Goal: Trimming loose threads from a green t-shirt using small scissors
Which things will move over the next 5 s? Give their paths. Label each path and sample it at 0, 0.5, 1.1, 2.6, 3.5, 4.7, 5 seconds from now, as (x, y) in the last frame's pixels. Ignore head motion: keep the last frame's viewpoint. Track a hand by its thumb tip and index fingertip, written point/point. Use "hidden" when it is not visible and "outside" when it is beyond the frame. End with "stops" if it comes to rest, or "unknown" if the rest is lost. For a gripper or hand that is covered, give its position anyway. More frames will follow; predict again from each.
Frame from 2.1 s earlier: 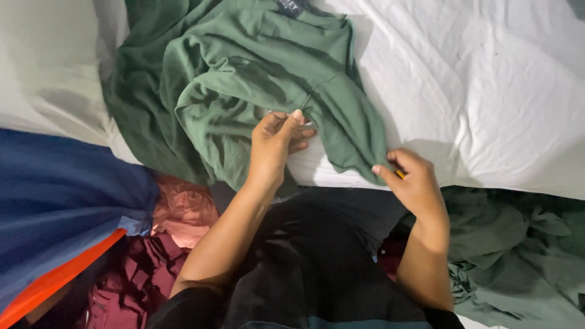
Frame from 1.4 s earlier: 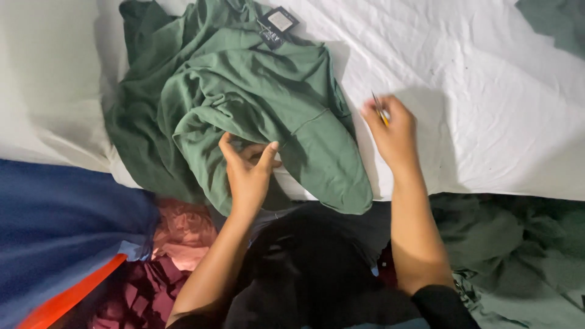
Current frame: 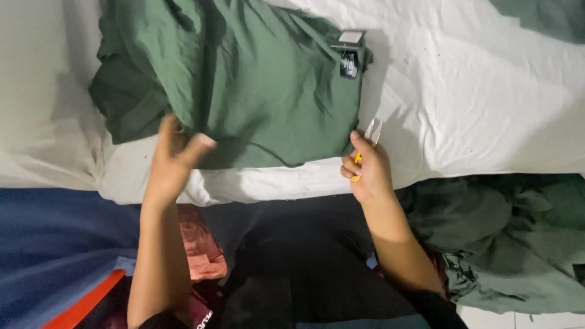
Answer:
green t-shirt with black tag: (233, 78) (228, 89) (231, 105) (225, 100) (219, 102) (221, 95) (225, 93)
small yellow scissors: (366, 149) (346, 154) (361, 133) (347, 133) (303, 154) (363, 121) (380, 147)
left hand: (212, 137)/(192, 112) (187, 144)/(169, 135) (269, 187)/(266, 176) (290, 151)/(291, 147) (288, 149)/(289, 144) (268, 140)/(271, 137) (262, 157)/(265, 155)
right hand: (351, 131)/(357, 143) (332, 141)/(339, 153) (343, 129)/(351, 120) (346, 129)/(337, 119) (304, 165)/(308, 149) (337, 122)/(351, 113) (360, 141)/(368, 145)

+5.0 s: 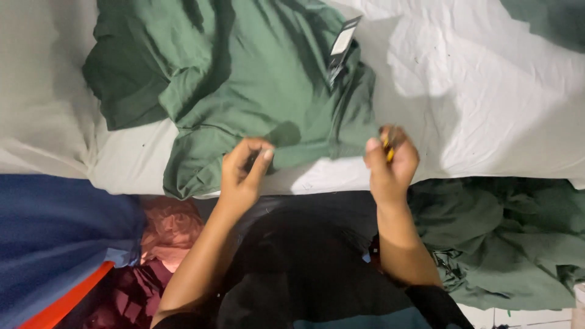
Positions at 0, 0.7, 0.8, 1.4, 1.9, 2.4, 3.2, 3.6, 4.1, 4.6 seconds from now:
green t-shirt with black tag: (233, 82) (227, 82) (226, 83) (230, 92) (230, 93) (229, 93) (227, 94) stops
small yellow scissors: (389, 146) (362, 86) (376, 92) (364, 122) (337, 138) (335, 149) (329, 147) (325, 145) (316, 153) (312, 151)
left hand: (269, 151)/(272, 149) (264, 178)/(265, 169) (255, 180)/(257, 174) (292, 161)/(284, 142) (294, 159)/(284, 135) (288, 138)/(287, 136) (290, 143)/(292, 125) stops
right hand: (369, 139)/(377, 143) (346, 86)/(360, 78) (359, 88)/(367, 81) (349, 122)/(357, 119) (320, 142)/(327, 137) (318, 145)/(319, 142) (317, 140)/(318, 141) (311, 137)/(314, 136) (313, 157)/(317, 143) (308, 156)/(314, 145)

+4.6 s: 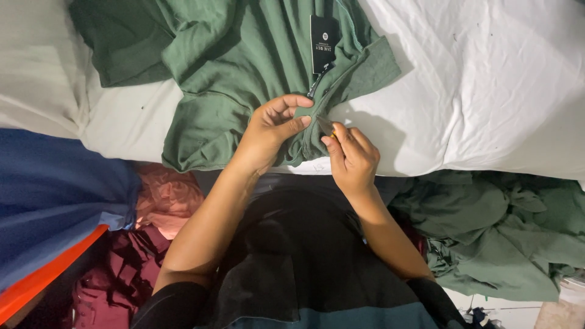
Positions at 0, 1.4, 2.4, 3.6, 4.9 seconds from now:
small yellow scissors: (330, 132) (353, 119) (324, 141) (326, 146) (332, 164)
left hand: (309, 120)/(308, 102) (311, 130)/(309, 104) stops
right hand: (326, 137)/(333, 124) (339, 110)/(335, 113) (327, 132)/(327, 128) (320, 154)/(332, 142) (318, 155)/(324, 151)

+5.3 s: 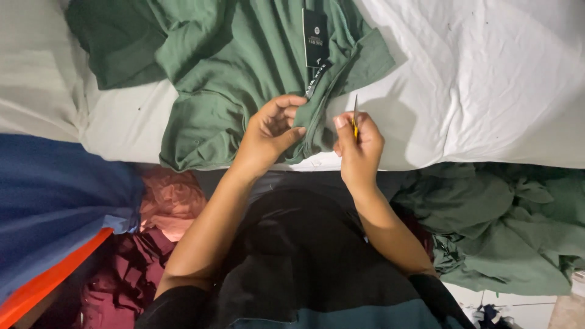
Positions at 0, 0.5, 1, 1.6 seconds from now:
green t-shirt with black tag: (233, 57) (233, 52) (232, 48) (226, 43)
small yellow scissors: (356, 121) (344, 98) (350, 107) (412, 93)
left hand: (304, 132)/(302, 100) (303, 133)/(301, 103) (311, 100)/(303, 89) (267, 100)/(264, 119)
right hand: (342, 117)/(338, 120) (324, 101)/(323, 103) (337, 100)/(326, 103) (375, 87)/(388, 93)

